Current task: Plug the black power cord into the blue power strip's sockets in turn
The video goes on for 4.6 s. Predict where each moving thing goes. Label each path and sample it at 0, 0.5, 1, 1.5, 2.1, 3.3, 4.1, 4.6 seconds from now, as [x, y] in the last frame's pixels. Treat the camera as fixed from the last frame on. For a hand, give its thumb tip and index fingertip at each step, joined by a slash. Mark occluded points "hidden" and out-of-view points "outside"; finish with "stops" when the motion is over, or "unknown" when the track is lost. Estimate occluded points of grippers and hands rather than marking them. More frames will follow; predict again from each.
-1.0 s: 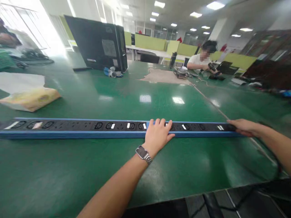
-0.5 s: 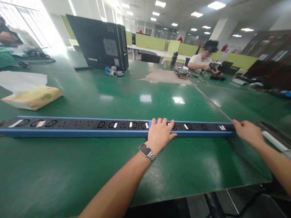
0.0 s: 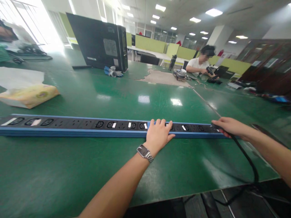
black power cord with plug: [248, 157] [239, 158] [230, 153] [234, 156] [237, 157] [200, 160] [195, 157] [195, 157]
left hand: [174, 136]/[172, 123] [174, 135]/[172, 122] [174, 136]/[172, 123] [175, 136]/[172, 122] [174, 136]/[171, 123] [174, 136]/[172, 122] [150, 122]/[149, 121] [186, 129]/[189, 135]
right hand: [211, 121]/[217, 127] [204, 123]/[212, 129] [194, 119]/[201, 126] [202, 117]/[206, 121] [206, 124]/[210, 128] [177, 119]/[179, 122] [168, 119]/[170, 124] [180, 117]/[183, 124]

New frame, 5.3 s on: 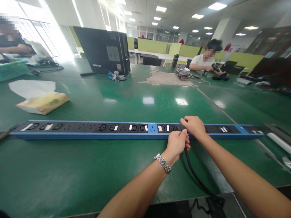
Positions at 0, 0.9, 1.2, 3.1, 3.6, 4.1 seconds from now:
black power cord with plug: [189, 165] [189, 167] [193, 170] [193, 170] hidden hidden

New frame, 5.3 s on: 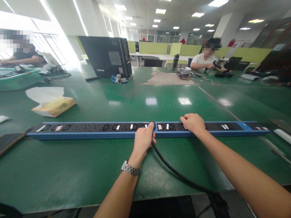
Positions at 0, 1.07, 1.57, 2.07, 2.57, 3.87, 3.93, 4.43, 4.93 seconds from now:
black power cord with plug: [168, 165] hidden [130, 173] [135, 174] [163, 166] [201, 157] [200, 158] [237, 153] [243, 156]
right hand: [183, 118]/[184, 123] [183, 117]/[184, 123] [183, 117]/[185, 123] [183, 118]/[185, 123] [183, 117]/[185, 123] [178, 122]/[180, 124] [177, 123]/[180, 124] [211, 116]/[213, 119] [213, 124]/[213, 125]

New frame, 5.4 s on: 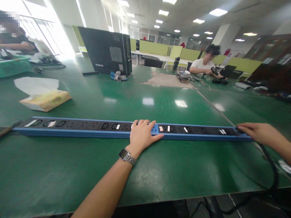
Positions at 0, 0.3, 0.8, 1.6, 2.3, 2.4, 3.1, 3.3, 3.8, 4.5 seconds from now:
black power cord with plug: [271, 161] [267, 163] [253, 165] hidden hidden hidden hidden hidden hidden hidden
left hand: [163, 135]/[156, 122] [163, 135]/[156, 122] [163, 135]/[155, 122] [162, 135]/[155, 122] [160, 134]/[155, 122] [160, 134]/[154, 122] [159, 134]/[154, 122] [158, 135]/[154, 122] [156, 134]/[155, 125] [144, 122]/[139, 124]
right hand: [240, 127]/[240, 126] [233, 129]/[232, 128] [212, 125]/[215, 129] [209, 127]/[211, 131] [207, 124]/[209, 129] stops

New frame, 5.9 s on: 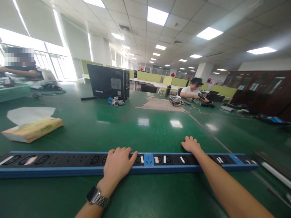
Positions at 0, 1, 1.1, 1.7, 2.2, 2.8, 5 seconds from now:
black power cord with plug: hidden hidden hidden [237, 188] [231, 190] [206, 194] [199, 198]
left hand: [136, 152]/[132, 156] [136, 152]/[132, 156] [137, 152]/[132, 155] [136, 152]/[132, 156] [137, 152]/[132, 155] [137, 152]/[133, 156] [163, 194]/[165, 195]
right hand: [183, 142]/[186, 141] [184, 142]/[187, 140] [184, 141]/[187, 140] [207, 160]/[212, 162] [203, 149]/[204, 152] [177, 151]/[183, 157] [173, 153]/[178, 155]

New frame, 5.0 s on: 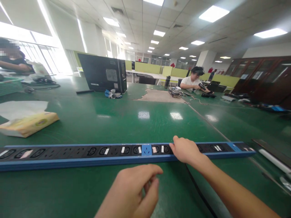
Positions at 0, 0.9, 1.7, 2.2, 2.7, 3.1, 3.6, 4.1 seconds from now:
black power cord with plug: [195, 183] [193, 180] [189, 173] [193, 182] [197, 193] [153, 197] [157, 197] [162, 195]
left hand: [158, 182]/[161, 183] [183, 152]/[184, 165] outside [184, 149]/[188, 160] [182, 136]/[189, 160] [145, 145]/[147, 164] [150, 146]/[153, 165] [148, 145]/[150, 161]
right hand: [171, 143]/[175, 145] [177, 135]/[179, 140] stops

